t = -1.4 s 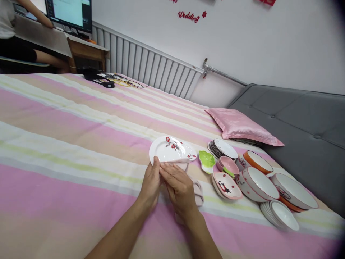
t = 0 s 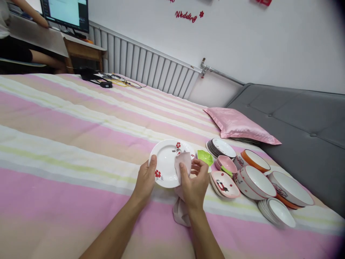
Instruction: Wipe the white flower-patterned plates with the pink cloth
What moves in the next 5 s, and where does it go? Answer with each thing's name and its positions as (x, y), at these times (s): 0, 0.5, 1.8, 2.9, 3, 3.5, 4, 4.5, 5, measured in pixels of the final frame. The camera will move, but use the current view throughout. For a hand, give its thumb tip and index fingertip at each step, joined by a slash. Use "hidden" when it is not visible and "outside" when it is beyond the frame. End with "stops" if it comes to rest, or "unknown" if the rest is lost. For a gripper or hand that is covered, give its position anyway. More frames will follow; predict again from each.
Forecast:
white plate with red flowers: (172, 163) (171, 165) (159, 205) (176, 165) (175, 164) (173, 163) (172, 162) (175, 167) (172, 175)
pale pink cloth: (182, 189) (183, 189) (186, 211) (183, 196) (183, 195) (181, 193) (181, 193) (186, 201) (186, 204)
left hand: (157, 156)/(166, 155) (158, 158)/(166, 160) (162, 179)/(163, 192) (177, 169)/(176, 166) (175, 167)/(174, 165) (172, 167)/(172, 163) (173, 167)/(172, 162) (177, 170)/(176, 165) (172, 178)/(175, 170)
right hand: (184, 165)/(194, 159) (192, 166)/(184, 160) (172, 182)/(174, 186) (191, 163)/(189, 160) (189, 163)/(189, 161) (186, 164)/(185, 165) (187, 164)/(182, 166) (191, 162)/(189, 165) (188, 166)/(185, 164)

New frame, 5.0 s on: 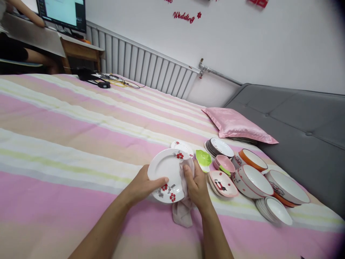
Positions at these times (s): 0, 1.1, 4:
white plate with red flowers: (170, 176) (159, 219) (172, 171)
pale pink cloth: (184, 204) (171, 187) (187, 195)
left hand: (169, 178)/(173, 170) (156, 208)/(162, 203) (179, 174)/(171, 164)
right hand: (186, 166)/(182, 164) (166, 187)/(171, 193) unknown

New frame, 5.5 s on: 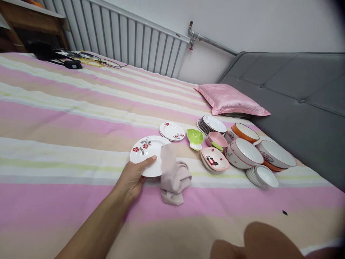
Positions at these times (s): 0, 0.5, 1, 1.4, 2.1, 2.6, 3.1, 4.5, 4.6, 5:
white plate with red flowers: (151, 155) (150, 156) (148, 157) (147, 156) (149, 159) (141, 184) (136, 227) (141, 161) (138, 157) (142, 162)
pale pink cloth: (175, 177) (175, 177) (175, 177) (168, 178) (170, 182) (168, 182) (152, 181) (169, 181) (168, 179) (178, 155)
left hand: (157, 156)/(150, 147) (157, 156)/(151, 149) (154, 156)/(149, 150) (151, 155)/(147, 151) (151, 161)/(150, 153) (141, 184)/(150, 171) (140, 213)/(146, 200) (127, 143)/(138, 147) (124, 141)/(133, 145) (127, 143)/(138, 150)

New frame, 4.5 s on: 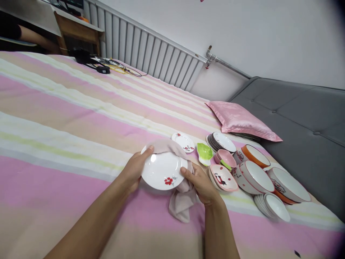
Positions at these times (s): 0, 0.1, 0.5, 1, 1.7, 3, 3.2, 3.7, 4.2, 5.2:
white plate with red flowers: (164, 166) (161, 162) (164, 167) (171, 194) (171, 197) (167, 159) (165, 153) (170, 170) (168, 168) (171, 168)
pale pink cloth: (182, 190) (181, 188) (190, 166) (178, 170) (177, 172) (182, 183) (175, 180) (191, 169) (187, 172) (187, 166)
left hand: (155, 147)/(160, 152) (152, 145)/(156, 149) (156, 148)/(160, 155) (174, 168)/(174, 176) (172, 190)/(175, 187) (164, 154)/(164, 152) (163, 152)/(162, 149) (159, 151)/(170, 154) (164, 157)/(167, 157) (168, 159)/(172, 157)
right hand: (182, 168)/(176, 160) (183, 162)/(179, 154) (203, 156)/(200, 152) (188, 160)/(181, 155) (173, 173)/(170, 164) (182, 156)/(178, 149) (181, 157)/(176, 149) (187, 161)/(181, 158) (192, 156)/(183, 150) (187, 156)/(186, 159)

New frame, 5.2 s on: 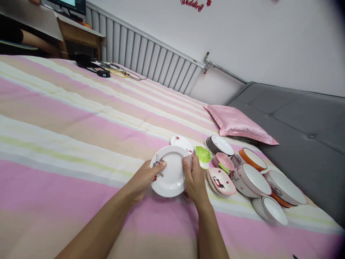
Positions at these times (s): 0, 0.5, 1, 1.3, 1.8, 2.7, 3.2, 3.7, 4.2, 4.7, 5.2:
white plate with red flowers: (171, 171) (175, 161) (171, 158) (166, 172) (164, 187) (162, 189) (163, 195) (166, 200) (165, 198) (164, 196) (164, 184)
pale pink cloth: (187, 170) (178, 190) (182, 175) (184, 166) (179, 170) (176, 173) (176, 178) (174, 180) (173, 180) (175, 177) (175, 167)
left hand: (169, 163)/(172, 161) (171, 159)/(176, 160) (163, 152)/(173, 151) (161, 154)/(169, 153) (164, 176)/(171, 172) (160, 177)/(164, 176) (162, 183)/(167, 182) (165, 187)/(172, 186) (164, 184)/(172, 179) (163, 183)/(167, 181) (161, 174)/(168, 167)

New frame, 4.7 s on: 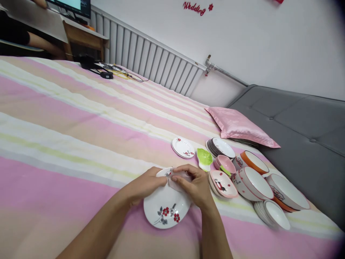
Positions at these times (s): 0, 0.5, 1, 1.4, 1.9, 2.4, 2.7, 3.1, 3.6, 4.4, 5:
white plate with red flowers: (168, 198) (167, 186) (168, 192) (166, 177) (166, 175) (167, 178) (169, 187) (168, 188) (166, 178) (170, 169) (168, 199)
pale pink cloth: (178, 178) (178, 169) (179, 171) (178, 162) (175, 157) (176, 165) (179, 170) (179, 169) (182, 164) (185, 161) (179, 175)
left hand: (166, 184)/(170, 183) (164, 175)/(171, 169) (167, 180)/(177, 172) (161, 167)/(166, 157) (160, 166)/(165, 155) (163, 169)/(171, 157) (167, 176)/(178, 163) (166, 174)/(174, 157) (163, 166)/(169, 153) (165, 162)/(164, 150) (170, 181)/(177, 182)
right hand: (174, 177)/(174, 172) (177, 168)/(175, 163) (173, 172)/(176, 173) (176, 170)/(182, 160) (185, 168)/(181, 163) (184, 167)/(185, 167) (179, 166)/(179, 160) (178, 167)/(178, 168) (181, 162)/(180, 167) (186, 162)/(181, 162) (178, 174)/(179, 179)

